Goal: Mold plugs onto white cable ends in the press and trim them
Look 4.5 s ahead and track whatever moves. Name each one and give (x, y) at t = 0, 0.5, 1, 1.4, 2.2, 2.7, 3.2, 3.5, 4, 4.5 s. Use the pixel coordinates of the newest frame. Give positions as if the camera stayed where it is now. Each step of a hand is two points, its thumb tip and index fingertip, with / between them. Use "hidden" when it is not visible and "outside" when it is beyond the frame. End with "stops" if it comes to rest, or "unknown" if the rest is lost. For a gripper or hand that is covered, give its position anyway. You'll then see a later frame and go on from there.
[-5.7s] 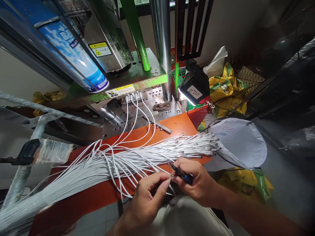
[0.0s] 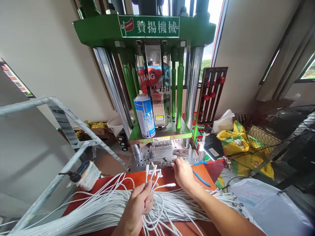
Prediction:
bunch of four white cables with plugs: (154, 178) (162, 180) (165, 167) (167, 163) (166, 165) (165, 164) (162, 166) (163, 164) (164, 165) (166, 168)
metal mold insert bar with pins: (164, 163) (154, 171) stops
left hand: (153, 181)/(153, 189) (161, 188)/(162, 197) (164, 168)/(165, 176) (168, 167)/(164, 174) (166, 171)/(160, 183) (166, 171)/(159, 183) (164, 171)/(158, 183) (163, 171)/(158, 182) (163, 172)/(159, 182) (163, 173)/(159, 185)
right hand: (174, 163)/(174, 167) (171, 165)/(165, 176) (266, 184)/(268, 192) (173, 172)/(170, 176) (173, 162)/(171, 169) (175, 161)/(172, 167) (182, 157)/(176, 161) (177, 160)/(174, 161) (174, 164)/(173, 163) (172, 165)/(174, 166)

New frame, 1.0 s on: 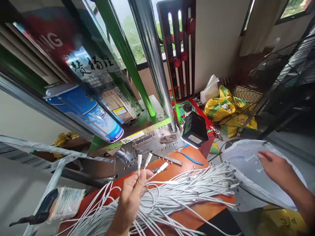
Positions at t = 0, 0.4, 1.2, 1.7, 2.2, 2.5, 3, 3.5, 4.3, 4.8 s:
left hand: (145, 172)/(150, 176) (151, 167)/(150, 173) (150, 171)/(148, 185) (150, 171)/(146, 186) (148, 172)/(145, 186) (147, 172)/(144, 186) (147, 173)/(146, 185) (148, 173)/(147, 187) (147, 173)/(150, 172) (147, 174)/(154, 173)
right hand: (257, 147)/(259, 153) (155, 175)/(154, 177) (154, 160)/(156, 166) (157, 157)/(158, 164) (165, 148)/(161, 154) (160, 154)/(159, 156) (158, 160)/(157, 158) (154, 164)/(158, 163) (156, 164)/(156, 166) (156, 160)/(158, 168)

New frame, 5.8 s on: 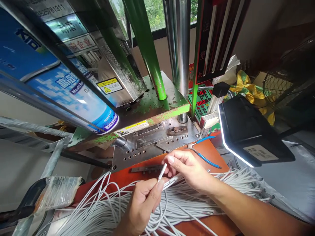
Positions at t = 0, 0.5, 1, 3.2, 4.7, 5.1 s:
bunch of four white cables with plugs: (165, 176) (167, 171) (107, 179) (104, 181) stops
metal mold insert bar with pins: (146, 170) (146, 170) (149, 170) (151, 126) hidden hidden
left hand: (164, 180)/(159, 208) (166, 187)/(167, 198) (67, 195)/(73, 182) outside outside outside
right hand: (167, 158)/(166, 168) (167, 161)/(167, 167) (169, 169)/(165, 169) (231, 204)/(213, 198) outside outside

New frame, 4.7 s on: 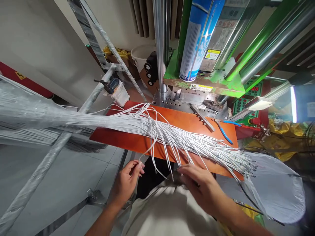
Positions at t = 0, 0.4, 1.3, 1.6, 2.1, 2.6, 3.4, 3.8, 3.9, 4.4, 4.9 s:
blue-handled cutters: (223, 128) (223, 128) (223, 128) (223, 126) (236, 132) (201, 158) (198, 167) (199, 166) (200, 166) (199, 170) (201, 166)
single white cable with plug: (140, 161) (147, 173) (187, 167) (176, 156) (182, 151) (195, 156) (192, 158) (192, 158) (193, 158) (195, 157) (196, 158)
left hand: (141, 164)/(143, 165) (144, 162)/(143, 166) (188, 183)/(187, 190) (163, 141)/(167, 149) (171, 136)/(174, 144) (185, 140)/(186, 148) (195, 148)/(192, 157) (196, 149)/(192, 157) (197, 148)/(192, 157) (202, 151)/(192, 164) (203, 151)/(194, 162)
right hand: (184, 178)/(178, 176) (153, 202)/(149, 191) (199, 139)/(194, 149) (221, 128)/(225, 129) (244, 136)/(236, 137) (205, 158)/(197, 160) (205, 172)/(207, 179) (207, 172)/(210, 177) (208, 171)/(211, 177) (208, 171)/(211, 188) (208, 172)/(210, 180)

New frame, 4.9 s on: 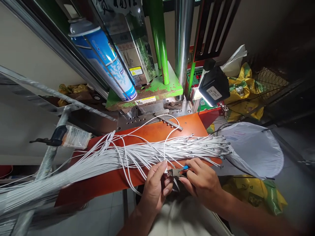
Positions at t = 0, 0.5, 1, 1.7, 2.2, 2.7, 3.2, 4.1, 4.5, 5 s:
blue-handled cutters: (179, 172) (183, 172) (183, 170) (185, 161) (188, 161) (187, 158) (188, 153) (188, 151) (186, 153) (187, 155)
single white cable with plug: (165, 170) (167, 170) (165, 166) (167, 160) (168, 159) (169, 159) (169, 160) (169, 162) (167, 162) (167, 167)
left hand: (168, 160)/(166, 174) (168, 161)/(168, 176) (164, 162)/(169, 174) (167, 155)/(171, 162) (167, 156)/(171, 165) (167, 155)/(171, 164) (167, 155)/(169, 166) (168, 156)/(173, 168) (165, 157)/(171, 170) (165, 161)/(170, 177)
right hand: (182, 176)/(189, 182) (184, 176)/(192, 183) (182, 175)/(189, 182) (179, 166)/(188, 169) (180, 165)/(188, 171) (179, 162)/(188, 167) (179, 159)/(188, 160) (179, 158)/(189, 157) (180, 158)/(189, 158) (181, 161)/(191, 159)

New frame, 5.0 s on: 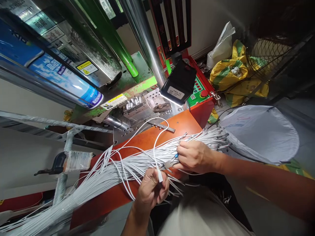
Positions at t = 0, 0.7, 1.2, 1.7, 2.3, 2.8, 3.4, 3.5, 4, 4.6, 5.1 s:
blue-handled cutters: (173, 162) (173, 163) (173, 162) (172, 164) (169, 166) (167, 166) (166, 175) (169, 166) (170, 164) (171, 162) (169, 159)
single white cable with plug: (160, 176) (161, 178) (160, 180) (159, 186) (155, 180) (153, 177) (151, 168) (150, 167) (149, 164) (154, 162) (154, 159)
left hand: (157, 170)/(164, 185) (158, 172)/(164, 191) (158, 174)/(163, 194) (158, 177)/(157, 200) (152, 170)/(151, 195) (152, 168)/(152, 190) (148, 166)/(152, 178) (147, 164)/(151, 176) (153, 160)/(154, 170) (149, 157)/(153, 169) (147, 156)/(155, 167)
right hand: (173, 166)/(185, 162) (173, 167)/(186, 163) (172, 167)/(184, 163) (172, 171)/(185, 165) (170, 173)/(181, 167) (167, 171)/(181, 170) (169, 174)/(187, 190) (170, 173)/(182, 183) (170, 168)/(181, 176) (173, 169)/(184, 180) (170, 165)/(178, 172)

